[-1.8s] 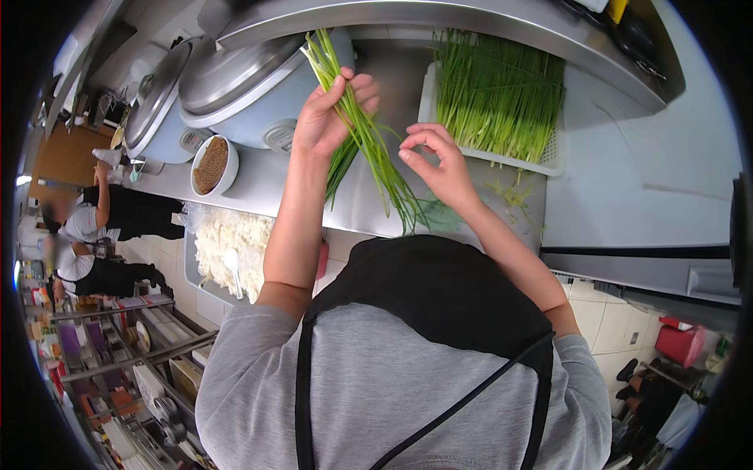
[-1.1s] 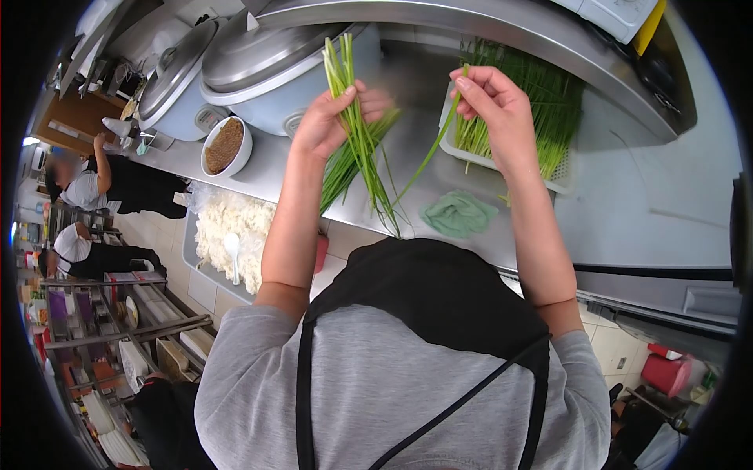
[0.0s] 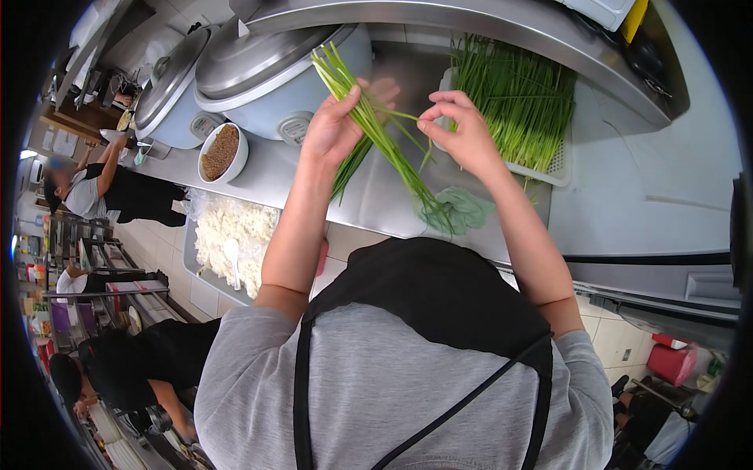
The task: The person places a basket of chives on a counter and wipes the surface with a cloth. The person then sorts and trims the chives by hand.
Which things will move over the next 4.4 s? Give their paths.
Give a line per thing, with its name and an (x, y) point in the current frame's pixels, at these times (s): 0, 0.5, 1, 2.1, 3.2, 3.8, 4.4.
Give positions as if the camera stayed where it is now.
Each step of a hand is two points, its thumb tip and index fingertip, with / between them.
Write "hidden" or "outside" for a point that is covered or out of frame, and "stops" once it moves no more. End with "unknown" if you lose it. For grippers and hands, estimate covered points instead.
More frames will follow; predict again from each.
bunch of green chives: (376, 132) (368, 129) (397, 139) (376, 146) (371, 113) (267, 113) (350, 154)
left hand: (355, 86)/(367, 83) (341, 85)/(353, 82) (380, 96)/(394, 96) (393, 122)/(404, 126) (325, 58)/(338, 57) (281, 92)/(289, 101) (360, 85)/(357, 79)
right hand: (424, 124)/(427, 118) (457, 143)/(449, 139) (419, 138)/(415, 127) (461, 125)/(463, 122) (449, 152)/(454, 131) (435, 196)/(431, 183) (492, 199)/(490, 186)

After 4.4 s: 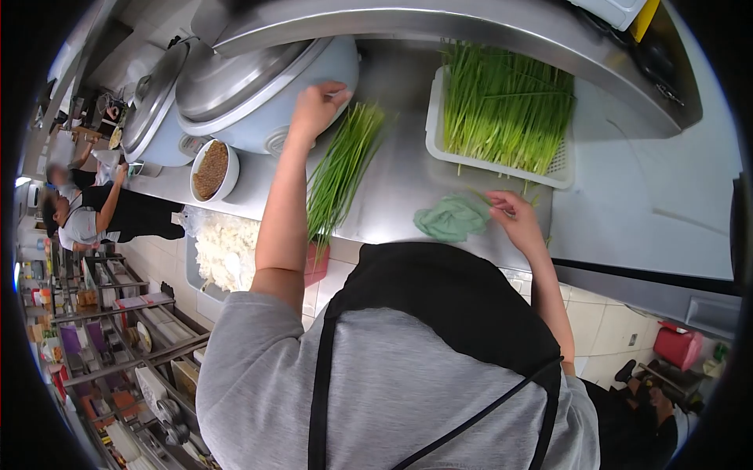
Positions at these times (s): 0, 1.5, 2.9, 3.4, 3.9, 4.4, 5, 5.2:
bunch of green chives: hidden (462, 107) (466, 110) (452, 101) (450, 99) (465, 98) (464, 76) (462, 75)
left hand: (346, 96)/(342, 89) (456, 124)/(461, 131) (459, 108)/(470, 110) (450, 124)/(452, 126) (448, 129)/(454, 131) (457, 107)/(473, 110) (486, 89)/(484, 77) (481, 86)/(481, 71)
right hand: (491, 210)/(489, 196) (492, 214)/(493, 198) (493, 217)/(494, 202) (492, 218)/(494, 203) (489, 218)/(491, 202) (493, 219)/(495, 203) (492, 142)/(492, 126) (469, 112)/(471, 100)

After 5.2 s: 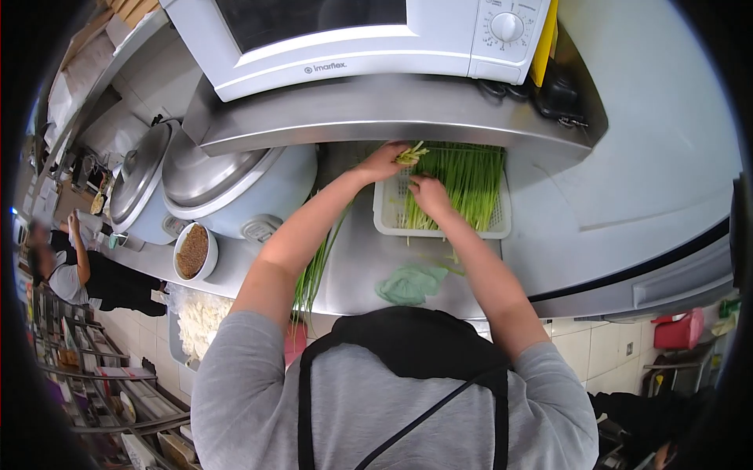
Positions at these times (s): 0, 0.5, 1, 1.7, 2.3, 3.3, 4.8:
bunch of green chives: (398, 159) (384, 175) (234, 215) (170, 337) (373, 278) (384, 275) (367, 237)
left hand: (414, 165)/(414, 152) (398, 178)/(402, 168) (178, 191)/(196, 195) (147, 303)/(153, 301) (399, 265)/(402, 263) (411, 260)/(414, 254) (373, 199)/(369, 193)
right hand: (410, 188)/(411, 177) (404, 175)/(408, 177) (443, 184)/(438, 182) (332, 194)/(327, 180) (401, 246)/(398, 247) (437, 255)/(438, 246) (387, 265)/(389, 266)

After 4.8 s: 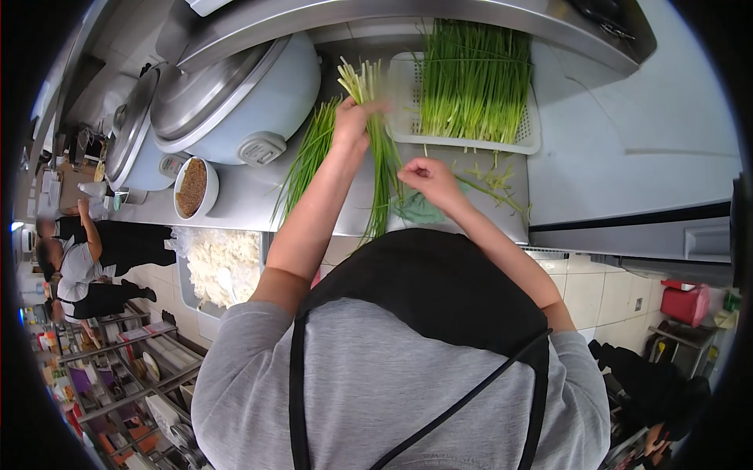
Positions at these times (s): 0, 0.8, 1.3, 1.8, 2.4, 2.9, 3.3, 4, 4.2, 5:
bunch of green chives: (378, 143) (299, 172) (362, 183) (378, 189) (391, 192) (375, 185) (304, 194) (257, 223) (321, 201) (377, 188)
left hand: (383, 100)/(378, 95) (312, 123)/(308, 120) (390, 155)/(396, 149) (404, 166)/(407, 159) (420, 173)/(423, 164) (390, 144)/(394, 149) (308, 146)/(311, 152) (263, 191)/(269, 192) (337, 178)/(345, 178) (401, 159)/(404, 162)
right hand: (401, 175)/(404, 177) (503, 180)/(504, 173) (435, 158)/(431, 155) (447, 147)/(440, 149) (437, 151)/(447, 136) (443, 152)/(433, 152) (426, 140)/(415, 142) (337, 105)/(348, 97) (360, 152)/(352, 147) (428, 153)/(423, 155)

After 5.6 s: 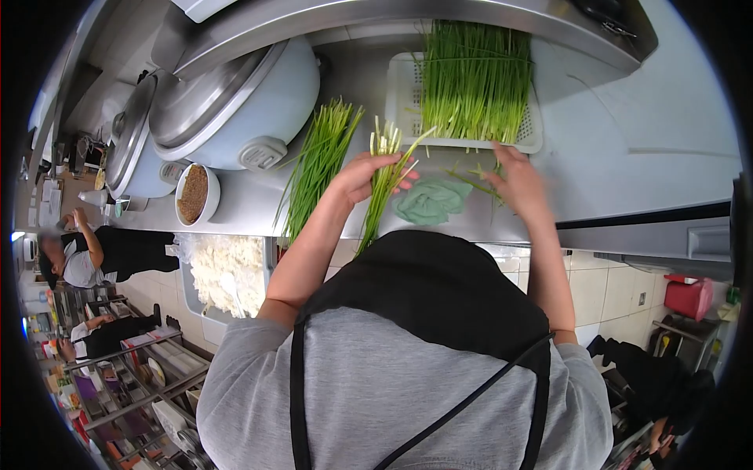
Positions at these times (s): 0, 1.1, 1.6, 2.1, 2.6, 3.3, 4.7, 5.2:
bunch of green chives: (381, 188) (389, 191) (389, 189) (391, 190) (386, 197) (409, 187) (302, 181) (334, 197)
left hand: (398, 152)/(409, 161) (415, 163)/(414, 164) (409, 155)/(410, 158) (410, 156)/(413, 160) (412, 172)/(412, 173) (437, 165)/(438, 167) (299, 129)/(306, 126) (347, 162)/(354, 157)
right hand: (490, 168)/(499, 145) (455, 142)/(453, 144) (495, 137)/(491, 134) (427, 182)/(430, 170) (443, 151)/(445, 149) (465, 133)/(462, 134) (488, 178)/(493, 166) (379, 153)/(371, 158)

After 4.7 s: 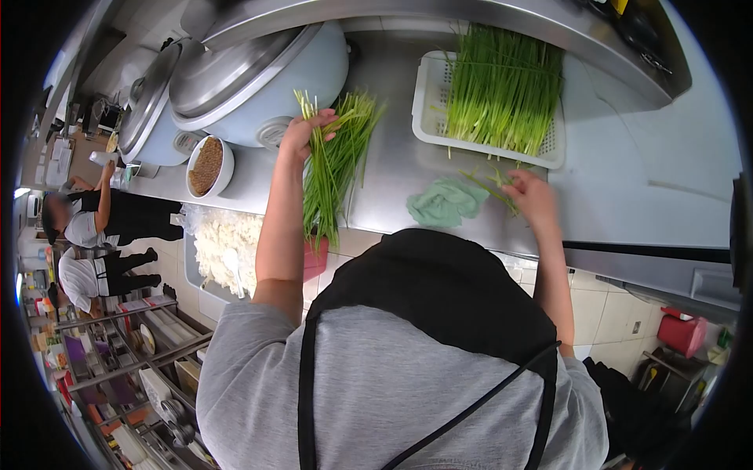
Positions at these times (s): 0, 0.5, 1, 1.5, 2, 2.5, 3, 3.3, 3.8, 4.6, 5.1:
bunch of green chives: (320, 167) (353, 187) (370, 187) (393, 186) (400, 185) (410, 187) (411, 185) (423, 186) (422, 184) (411, 183) (362, 173)
left hand: (323, 114)/(330, 112) (370, 153)/(378, 149) (388, 152)/(395, 154) (422, 163)/(426, 166) (429, 157)/(432, 158) (441, 167)/(445, 162) (439, 162)/(442, 165) (455, 166)/(457, 166) (447, 160)/(457, 156) (446, 153)/(449, 157) (384, 129)/(389, 130)
right hand: (506, 188)/(513, 176) (404, 149)/(395, 153) (457, 137)/(448, 134) (455, 137)/(449, 142) (461, 148)/(458, 155) (444, 152)/(441, 153) (504, 170)/(509, 165) (509, 164)/(511, 159) (487, 153)/(477, 154) (491, 150)/(485, 154) (558, 155)/(550, 156)

